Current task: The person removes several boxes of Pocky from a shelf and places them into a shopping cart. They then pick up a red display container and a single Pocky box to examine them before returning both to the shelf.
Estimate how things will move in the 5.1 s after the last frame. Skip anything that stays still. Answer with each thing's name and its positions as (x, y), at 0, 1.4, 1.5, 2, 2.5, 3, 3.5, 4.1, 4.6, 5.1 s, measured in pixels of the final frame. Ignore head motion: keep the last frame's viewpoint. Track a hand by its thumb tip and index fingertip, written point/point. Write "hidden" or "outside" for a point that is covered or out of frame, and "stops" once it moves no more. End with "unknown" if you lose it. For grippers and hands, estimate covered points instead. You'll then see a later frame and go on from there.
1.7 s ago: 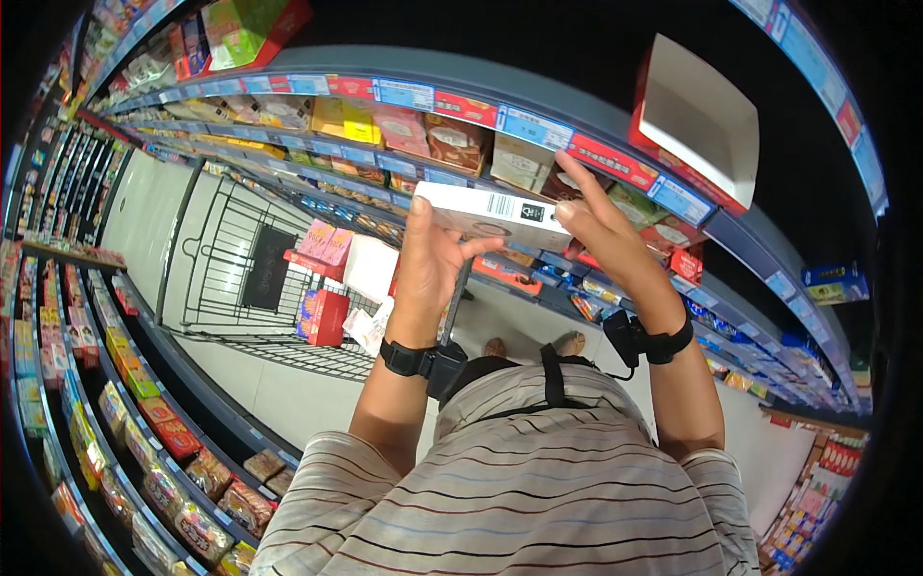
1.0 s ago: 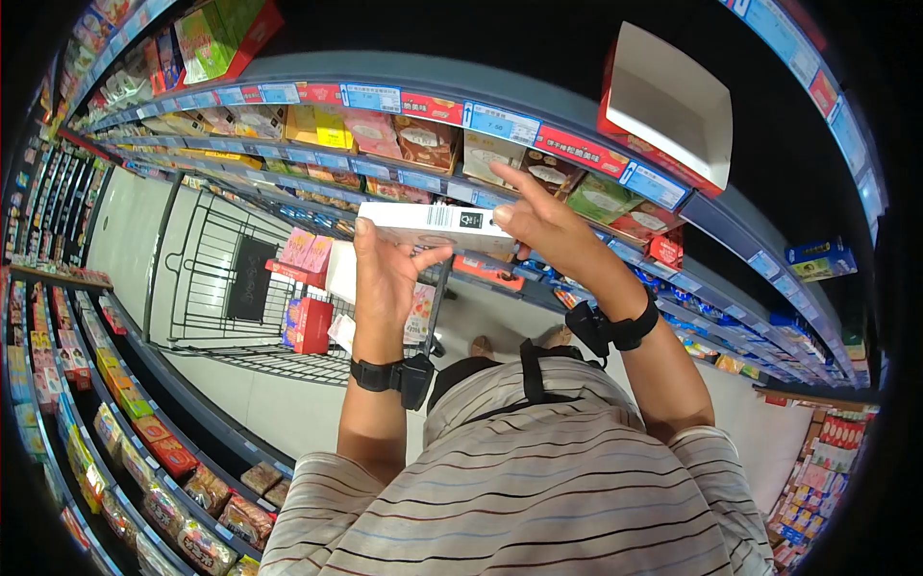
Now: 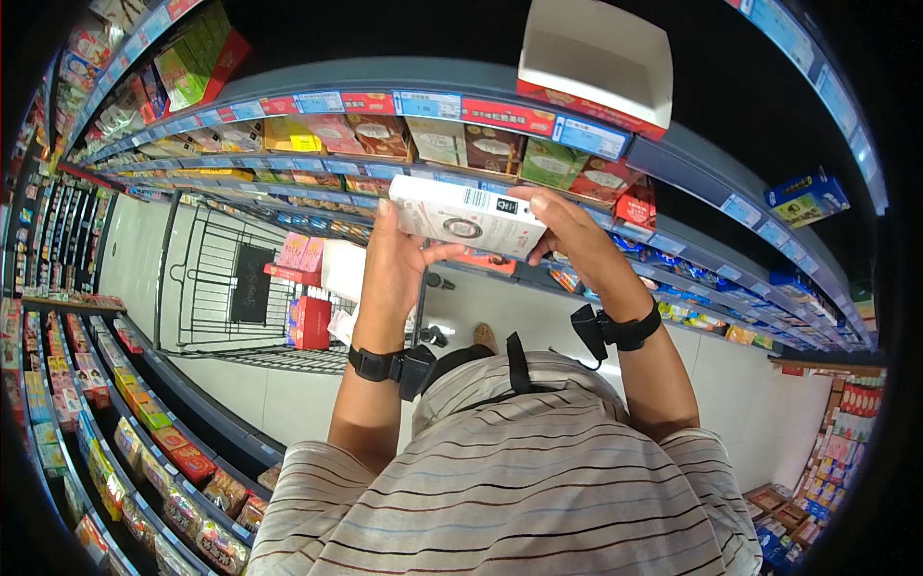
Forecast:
white Pocky box: (467, 216) (535, 312) (549, 305) (610, 262) (597, 275) (588, 281) (587, 274) (586, 278) (580, 278) (564, 281)
left hand: (382, 201)/(425, 184) (524, 329)/(531, 304) (535, 324)/(541, 306) (569, 306)/(571, 293) (570, 291)/(566, 271) (559, 292)/(565, 271) (544, 254)/(561, 247) (541, 255)/(565, 254) (530, 256)/(557, 255) (504, 249)/(540, 245)
right hand: (538, 200)/(511, 200) (571, 327)/(558, 307) (585, 320)/(571, 303) (640, 290)/(623, 272) (638, 272)/(610, 257) (626, 272)/(597, 252) (631, 270)/(597, 255) (628, 269)/(599, 271) (624, 268)/(596, 274) (617, 272)/(586, 280)

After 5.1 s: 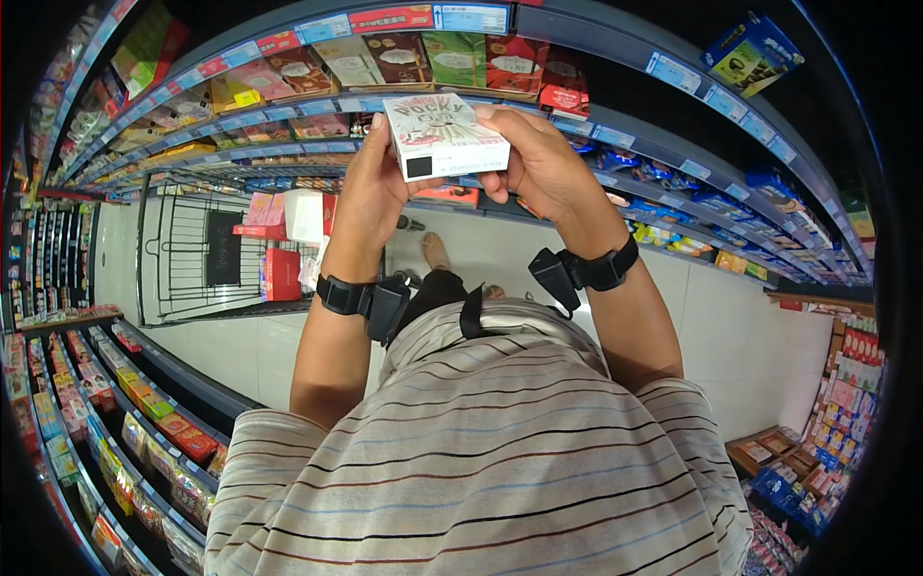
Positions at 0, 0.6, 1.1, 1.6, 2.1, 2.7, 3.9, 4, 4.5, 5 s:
white Pocky box: (443, 137) (443, 128) (441, 125) (411, 121) (421, 117) (429, 118) (588, 161) (593, 161) (606, 153) (596, 148)
left hand: (374, 116)/(423, 114) (347, 101)/(391, 84) (369, 80)/(385, 81) (344, 73)/(362, 71) (338, 97)/(358, 75) (346, 104)/(363, 86) (528, 137)/(529, 129) (537, 137)/(537, 129) (552, 130)/(552, 128) (539, 124)/(530, 118)
right hand: (487, 109)/(465, 130) (492, 114)/(446, 131) (540, 84)/(476, 117) (488, 136)/(444, 140) (509, 121)/(472, 112) (511, 116)/(478, 116) (664, 156)/(659, 131) (667, 156)/(662, 132) (675, 153)/(669, 131) (672, 143)/(657, 123)

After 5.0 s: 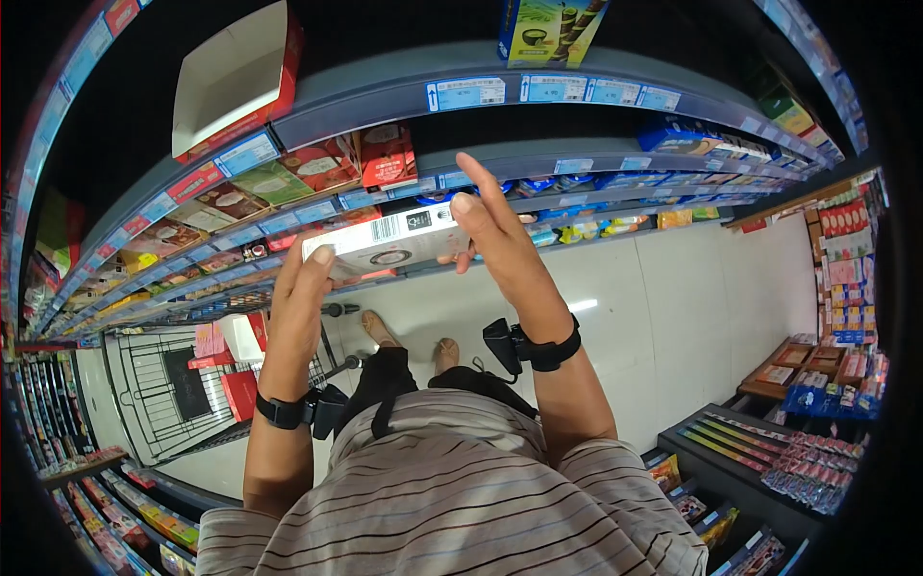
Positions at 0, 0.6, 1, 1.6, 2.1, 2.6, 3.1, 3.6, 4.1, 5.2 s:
white Pocky box: (387, 242) (324, 262) (269, 279) (241, 263) (236, 259) (238, 252) (239, 250) (238, 247) (238, 248) (238, 301)
left hand: (318, 250)/(327, 233) (259, 269)/(276, 244) (217, 291)/(238, 267) (194, 277)/(216, 256) (192, 271)/(214, 252) (193, 265)/(216, 247) (194, 263)/(217, 245) (193, 261)/(216, 244) (194, 262)/(217, 246) (193, 319)/(214, 292)
right hand: (457, 199)/(463, 165) (381, 219)/(373, 188) (301, 232)/(308, 193) (266, 215)/(279, 178) (257, 215)/(282, 175) (261, 210)/(287, 165) (262, 209)/(284, 170) (265, 202)/(283, 169) (267, 204)/(284, 171) (269, 283)/(268, 236)

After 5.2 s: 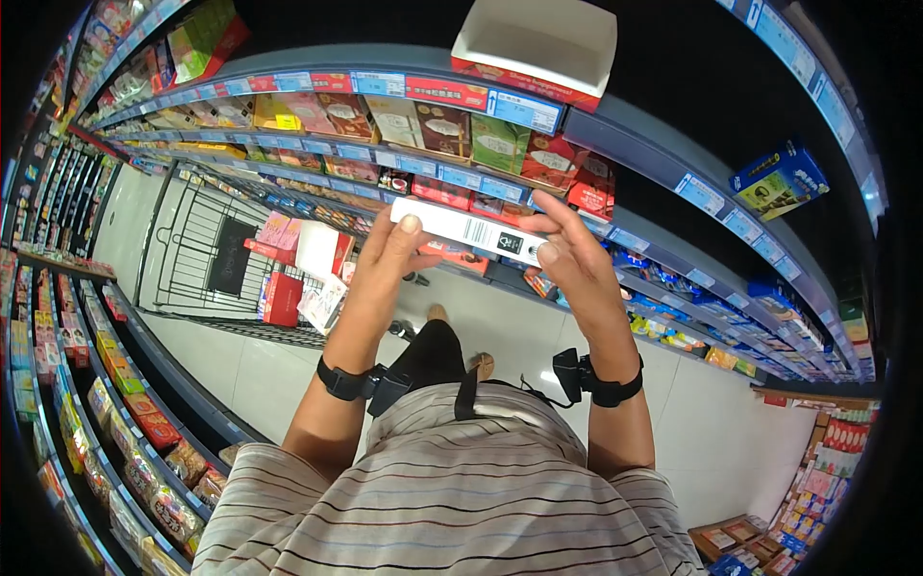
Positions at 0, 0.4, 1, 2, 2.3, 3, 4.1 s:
white Pocky box: (469, 232) (469, 201) (405, 153) (346, 223) (350, 222) (358, 231) (325, 192)
pink strawberry snack box: hidden hidden hidden (276, 249) (276, 249) (351, 272) (244, 204)
left hand: (404, 216)/(418, 203) (393, 182)/(422, 178) (344, 149)/(367, 151) (304, 214)/(326, 221) (254, 256)/(265, 260) (356, 283)/(349, 289) (263, 243)/(281, 235)
right hand: (541, 243)/(537, 199) (554, 195)/(514, 198) (470, 138)/(445, 153) (367, 245)/(375, 209) (363, 230)/(376, 219) (368, 229)/(380, 236) (352, 205)/(354, 183)

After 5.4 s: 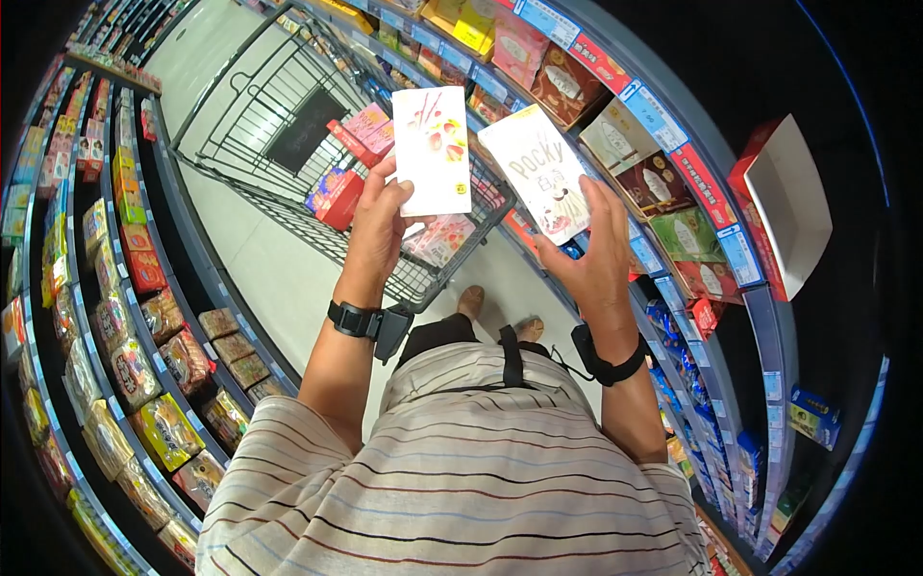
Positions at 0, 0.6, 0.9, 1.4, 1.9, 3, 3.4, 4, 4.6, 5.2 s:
white Pocky box: (539, 173) (540, 175) (540, 179) (525, 179) (477, 190) (537, 193) (565, 213) (565, 248) stops
pink strawberry snack box: (431, 151) (388, 160) (390, 169) (318, 197) (327, 190) (450, 132) (486, 168) (556, 219) (569, 228) (594, 215)
left hand: (404, 181)/(410, 157) (391, 188)/(430, 179) (384, 191)/(418, 186) (308, 196)/(317, 180) (332, 208)/(341, 195) (417, 169)/(418, 132) (396, 175)/(406, 139) (417, 176)/(444, 162) (415, 174)/(444, 165) (428, 172)/(455, 160)
right hand: (546, 238)/(588, 179) (548, 235)/(583, 185) (550, 238)/(583, 190) (547, 231)/(562, 191) (504, 229)/(523, 180) (568, 226)/(571, 197) (578, 216)/(571, 185) (594, 208)/(566, 201) (586, 217)/(566, 205) (592, 218)/(576, 208)

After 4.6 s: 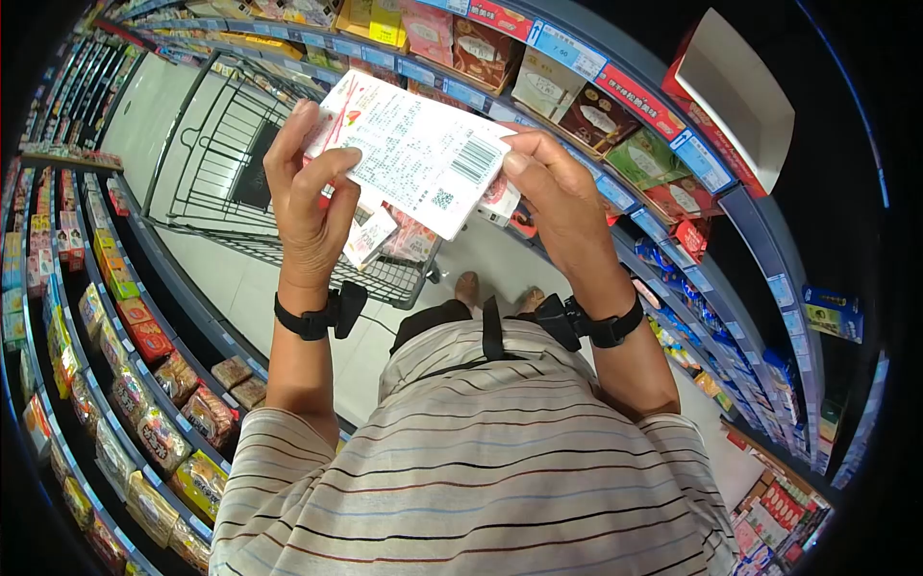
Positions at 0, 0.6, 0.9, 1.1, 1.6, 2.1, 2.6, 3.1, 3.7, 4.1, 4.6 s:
white Pocky box: (499, 199) (507, 196) (518, 194) (528, 199) (552, 225) (590, 253) (642, 291) (620, 273) (566, 241) (518, 204) (543, 188)
pink strawberry snack box: (408, 151) (420, 147) (437, 144) (457, 147) (498, 165) (550, 191) (621, 230) (585, 210) (524, 182) (446, 141) (402, 196)
left hand: (343, 171)/(356, 153) (354, 166)/(367, 146) (372, 157)/(387, 137) (391, 156)/(407, 133) (436, 161)/(460, 136) (491, 179)/(522, 162) (559, 214)/(600, 201) (524, 204)/(558, 183) (463, 181)/(485, 153) (409, 167)/(406, 142) (387, 204)/(379, 204)
right hand: (508, 160)/(490, 155) (516, 159)/(501, 156) (528, 161)/(514, 158) (540, 165)/(525, 166) (578, 188)/(551, 178) (622, 221)/(594, 206) (675, 253)/(648, 238) (651, 233)/(623, 226) (598, 198)/(573, 190) (569, 212)/(558, 202) (590, 211)/(587, 177)

